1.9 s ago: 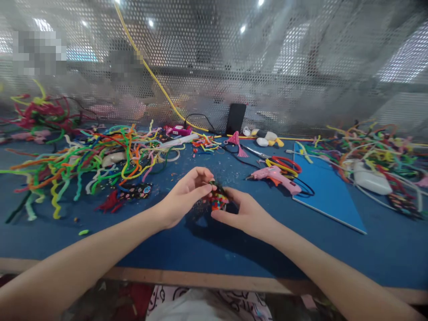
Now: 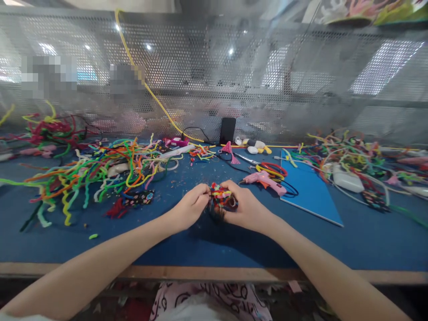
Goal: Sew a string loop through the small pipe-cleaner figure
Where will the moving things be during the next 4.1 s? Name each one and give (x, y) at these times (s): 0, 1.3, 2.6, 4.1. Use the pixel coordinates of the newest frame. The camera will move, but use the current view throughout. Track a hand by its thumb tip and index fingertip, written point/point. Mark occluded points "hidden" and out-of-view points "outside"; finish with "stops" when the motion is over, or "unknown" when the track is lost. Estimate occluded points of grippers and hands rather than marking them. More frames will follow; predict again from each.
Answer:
small multicolored pipe-cleaner figure with loop and tassel: (220, 196) (224, 182) (208, 172) (226, 144)
left hand: (209, 194)/(206, 200) (206, 190)/(208, 196) (203, 174)/(206, 182) (203, 169)/(203, 163)
right hand: (216, 211)/(218, 195) (246, 165)/(242, 171) (212, 172)/(213, 152) (227, 126)/(228, 131)

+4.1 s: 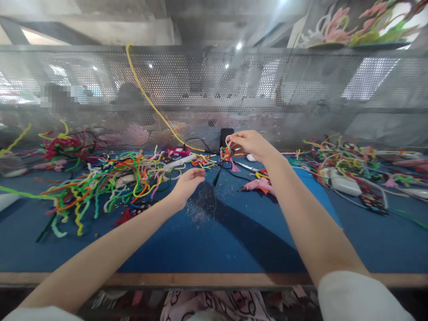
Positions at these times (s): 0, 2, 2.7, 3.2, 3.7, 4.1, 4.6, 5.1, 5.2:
small multicolored pipe-cleaner figure with loop and tassel: (226, 154) (235, 149) (221, 165) (223, 162) stops
right hand: (226, 138)/(227, 142) (239, 139)/(237, 142) (215, 164)/(215, 163) (216, 193)/(220, 196) (217, 190)/(221, 192) (214, 192)/(217, 194) (218, 190)/(222, 192) (211, 171)/(211, 171) (213, 161)/(213, 160)

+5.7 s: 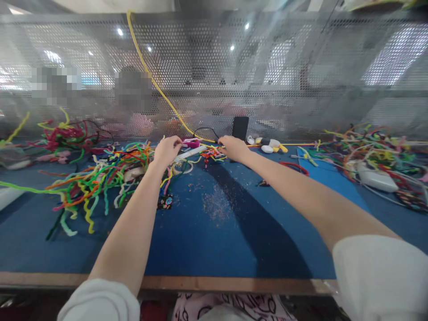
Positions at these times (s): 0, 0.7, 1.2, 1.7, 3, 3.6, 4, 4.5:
light pink pipe cleaner: hidden (216, 137) (214, 132) (216, 196) (217, 202) stops
pink hot glue gun: (265, 182) (265, 182) (276, 181) (282, 180) (278, 164) (266, 159) (276, 158) (272, 161)
left hand: (181, 145)/(182, 145) (177, 155)/(181, 157) (225, 142)/(230, 146) (212, 186)/(217, 187) stops
right hand: (218, 151)/(217, 143) (227, 136)/(223, 139) (242, 158)/(232, 153) (285, 188)/(291, 190) (272, 171)/(275, 169) (265, 161)/(261, 161) (278, 158)/(271, 158) (275, 161)/(270, 162)

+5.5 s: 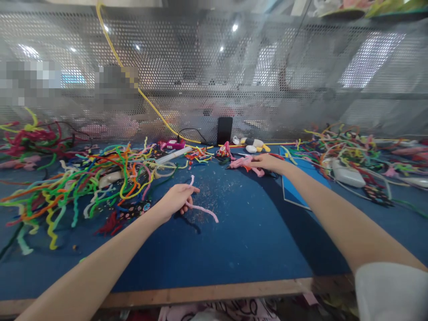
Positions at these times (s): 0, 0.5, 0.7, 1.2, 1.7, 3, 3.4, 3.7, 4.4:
light pink pipe cleaner: (197, 207) (198, 207) (197, 207) (191, 209) (183, 216) (205, 200) (226, 191) (229, 189) (228, 183)
scissors with red and yellow handles: (274, 157) (269, 158) (268, 158) (285, 140) (226, 180) (210, 179) stops
left hand: (193, 189)/(199, 192) (194, 189)/(200, 192) (194, 189)/(200, 192) (197, 188)/(199, 193) (200, 192)/(204, 197) (212, 192)/(215, 202) (215, 200)/(218, 210) (212, 200)/(216, 208) (205, 194)/(207, 199)

